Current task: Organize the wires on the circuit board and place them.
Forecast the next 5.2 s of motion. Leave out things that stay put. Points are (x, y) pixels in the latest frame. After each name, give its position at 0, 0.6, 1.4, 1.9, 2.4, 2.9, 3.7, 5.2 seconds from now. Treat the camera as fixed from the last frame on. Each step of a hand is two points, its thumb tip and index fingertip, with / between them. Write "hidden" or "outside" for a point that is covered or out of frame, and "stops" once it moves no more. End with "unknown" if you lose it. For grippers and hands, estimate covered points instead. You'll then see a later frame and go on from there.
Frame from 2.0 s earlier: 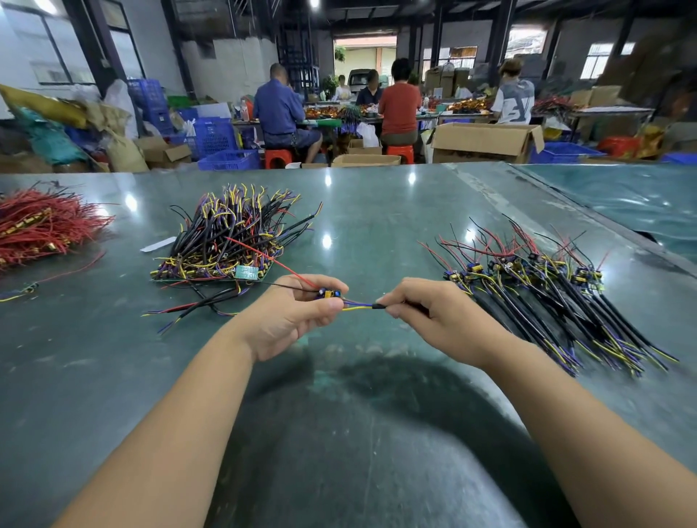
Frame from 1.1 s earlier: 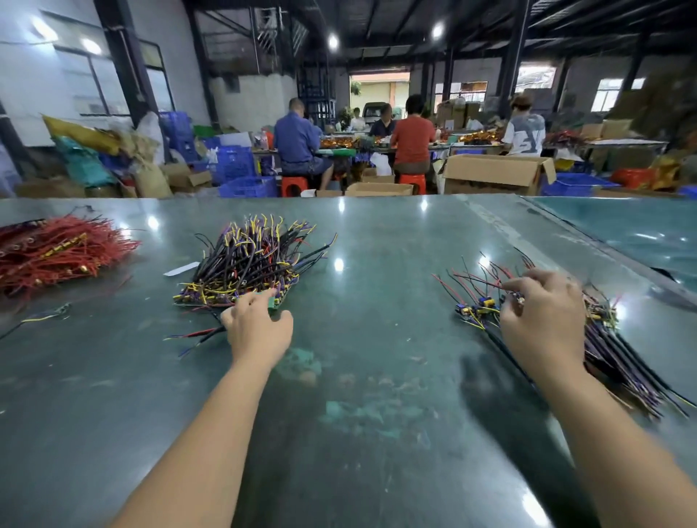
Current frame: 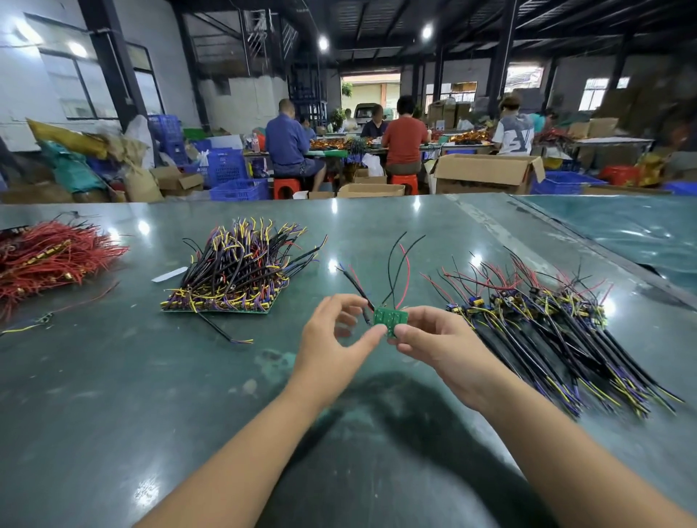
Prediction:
small circuit board with wires: (391, 323) (385, 334) (376, 331) (378, 333) (389, 318) (395, 320) (400, 321) (408, 330)
small circuit board with wires: (389, 315) (376, 330) hidden hidden hidden hidden hidden (301, 330)
left hand: (384, 329)/(377, 305) (384, 336)/(387, 327) (364, 318)/(375, 316) (364, 315)/(366, 327) (355, 306)/(358, 299) (359, 311)/(358, 309) (350, 308)/(356, 305) (378, 314)/(360, 305)
right hand: (395, 331)/(387, 321) (382, 341)/(389, 339) (380, 341)/(371, 322) (383, 333)/(378, 327) (384, 328)/(386, 301) (399, 330)/(389, 302) (402, 329)/(394, 306) (393, 310)/(396, 312)

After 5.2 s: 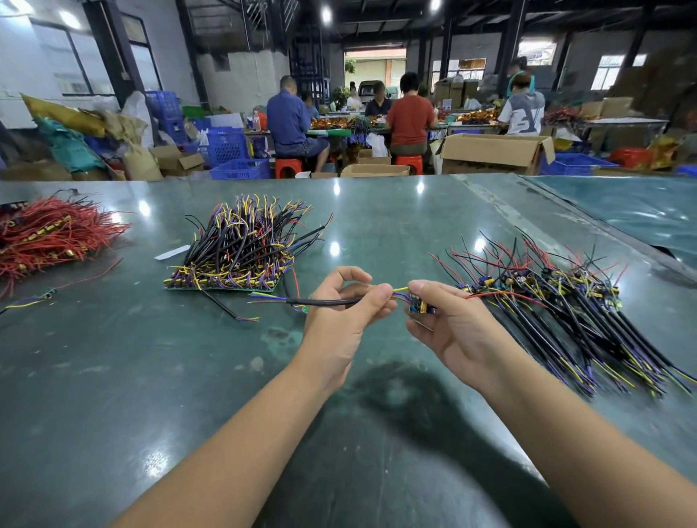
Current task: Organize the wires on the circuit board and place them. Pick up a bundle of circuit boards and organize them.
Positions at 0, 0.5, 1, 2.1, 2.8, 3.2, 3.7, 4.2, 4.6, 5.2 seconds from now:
small circuit board with wires: (421, 306) (399, 292) (417, 311) (381, 331) (366, 358) (368, 369) (378, 349) (371, 317) (360, 298) (355, 313)
left hand: (390, 290)/(371, 280) (362, 280)/(356, 278) (372, 294)/(384, 288) (378, 315)/(387, 304) (339, 265)/(360, 303) (293, 257)/(325, 290) (384, 299)/(389, 317) (364, 297)/(377, 292) (341, 278)/(353, 276) (286, 270)/(293, 269)
right hand: (405, 287)/(409, 288) (408, 288)/(404, 273) (411, 294)/(405, 292) (381, 344)/(371, 323) (366, 371)/(360, 350) (370, 381)/(362, 361) (379, 350)/(374, 334) (396, 341)/(373, 345) (400, 335)/(372, 337) (382, 330)/(377, 343)

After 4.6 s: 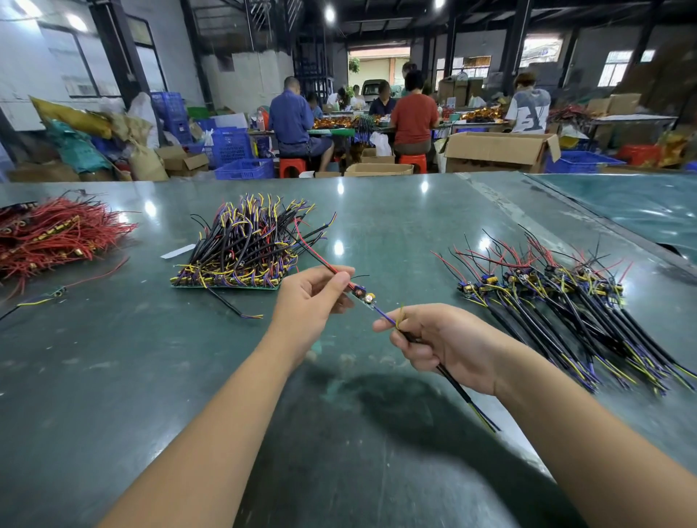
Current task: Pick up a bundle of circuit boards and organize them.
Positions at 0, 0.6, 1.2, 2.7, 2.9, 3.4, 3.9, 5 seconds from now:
small circuit board with wires: (363, 295) (358, 310) (374, 297) (367, 306) (371, 311) (327, 298) (310, 288) hidden
left hand: (345, 275)/(356, 273) (290, 268)/(297, 267) (353, 274)/(357, 271) (381, 317)/(380, 302) (384, 319)/(383, 305) (339, 301)/(340, 294) (319, 290)/(320, 279) (242, 288)/(251, 267)
right hand: (403, 332)/(375, 333) (385, 327)/(380, 339) (393, 316)/(396, 326) (402, 308)/(400, 322) (404, 312)/(403, 324) (387, 329)/(425, 349) (391, 323)/(418, 336) (526, 294)/(551, 283)

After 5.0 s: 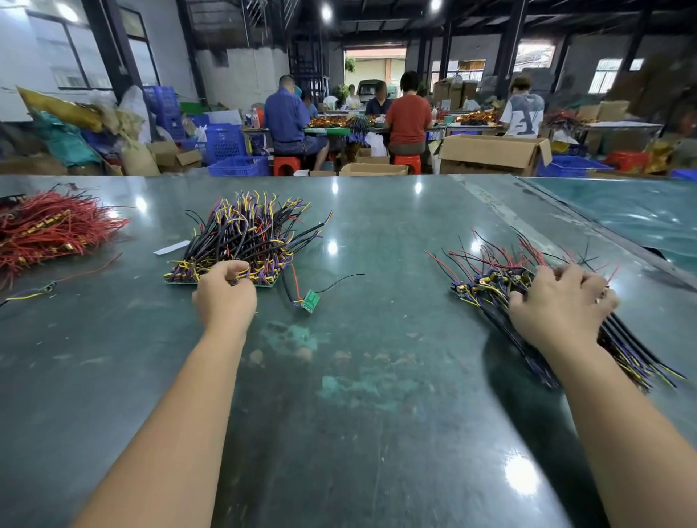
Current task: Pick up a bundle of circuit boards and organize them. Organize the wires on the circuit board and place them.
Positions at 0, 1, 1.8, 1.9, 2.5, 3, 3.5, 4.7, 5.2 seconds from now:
small circuit board with wires: (310, 300) (396, 306) (389, 318) (392, 315) (400, 294) (407, 306) (407, 305) (405, 297) (404, 304)
left hand: (238, 284)/(248, 264) (385, 307)/(394, 289) (369, 287)/(370, 297) (362, 281)/(367, 290) (363, 290)/(361, 285) (378, 304)/(379, 297) (369, 287)/(378, 285) (371, 287)/(368, 283) (379, 294)/(378, 284)
right hand: (519, 293)/(543, 283) (400, 288)/(393, 294) (389, 306)/(392, 296) (388, 305)/(391, 294) (389, 302)/(397, 278) (396, 291)/(400, 295) (398, 287)/(398, 287) (396, 305)/(405, 293) (395, 296)/(401, 297)

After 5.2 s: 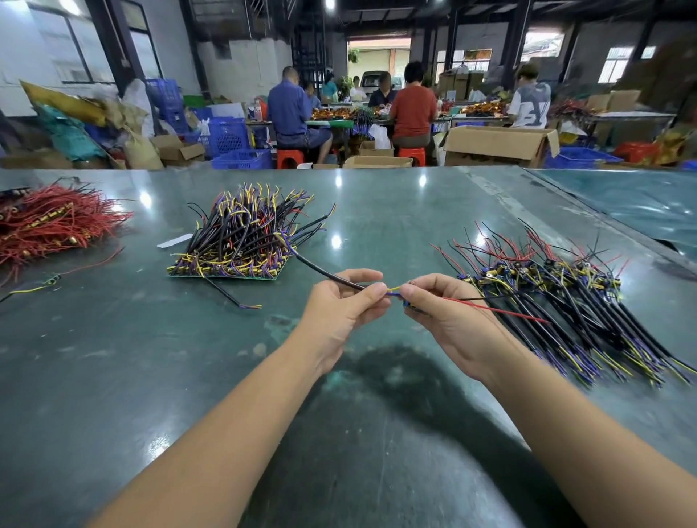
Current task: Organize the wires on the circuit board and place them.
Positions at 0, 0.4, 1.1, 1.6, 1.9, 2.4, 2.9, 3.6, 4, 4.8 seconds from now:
small circuit board with wires: (408, 298) (406, 289) (399, 335) (390, 326) (392, 324) (391, 331) (378, 350) (374, 369) (396, 319) (385, 355)
left hand: (383, 288)/(381, 278) (384, 285)/(386, 275) (396, 308)/(398, 304) (372, 284)/(376, 287) (375, 286)/(362, 277) (382, 308)/(395, 298) (390, 313)/(383, 331) (270, 254)/(291, 256) (285, 244)/(314, 264) (353, 269)/(361, 278)
right hand: (399, 290)/(405, 291) (410, 282)/(408, 278) (379, 315)/(398, 321) (375, 310)/(385, 295) (378, 307)/(390, 288) (376, 318)/(395, 296) (363, 338)/(385, 311) (361, 369)/(372, 337) (386, 302)/(403, 294) (367, 356)/(379, 327)

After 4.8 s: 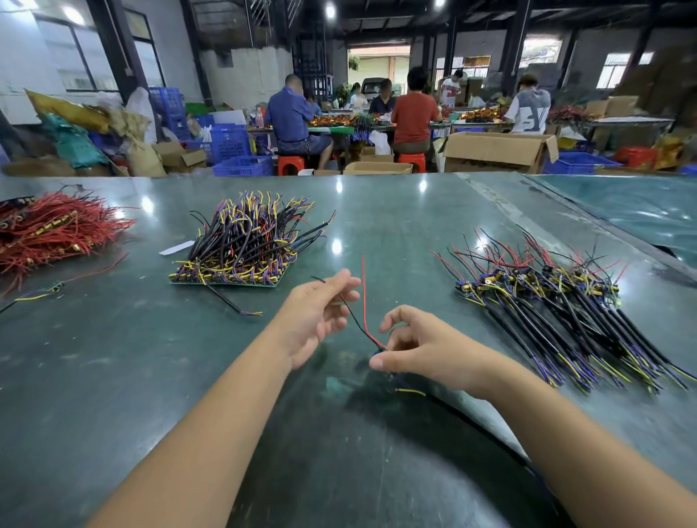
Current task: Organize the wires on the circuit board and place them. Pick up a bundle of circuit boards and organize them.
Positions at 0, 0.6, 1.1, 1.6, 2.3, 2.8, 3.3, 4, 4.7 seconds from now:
small circuit board with wires: (384, 360) (413, 336) hidden hidden hidden hidden hidden hidden hidden
green circuit board panel with bundled wires: (241, 245) (241, 245) (241, 245) (250, 246) (261, 245) (319, 272) (330, 277) (335, 272) (344, 272)
left hand: (352, 275)/(361, 285) (281, 262)/(284, 259) (238, 275)/(230, 260) (212, 255)/(190, 270) (234, 279)/(223, 284) (274, 309)/(260, 313) (257, 278)/(265, 289) (267, 289)/(262, 284) (276, 295)/(275, 288)
right hand: (366, 361)/(379, 333) (400, 344)/(406, 328) (478, 263)/(485, 249) (401, 319)/(388, 309) (409, 320)/(393, 310) (388, 318)/(387, 311) (371, 330)/(371, 336) (401, 298)/(395, 304) (399, 286)/(400, 289)

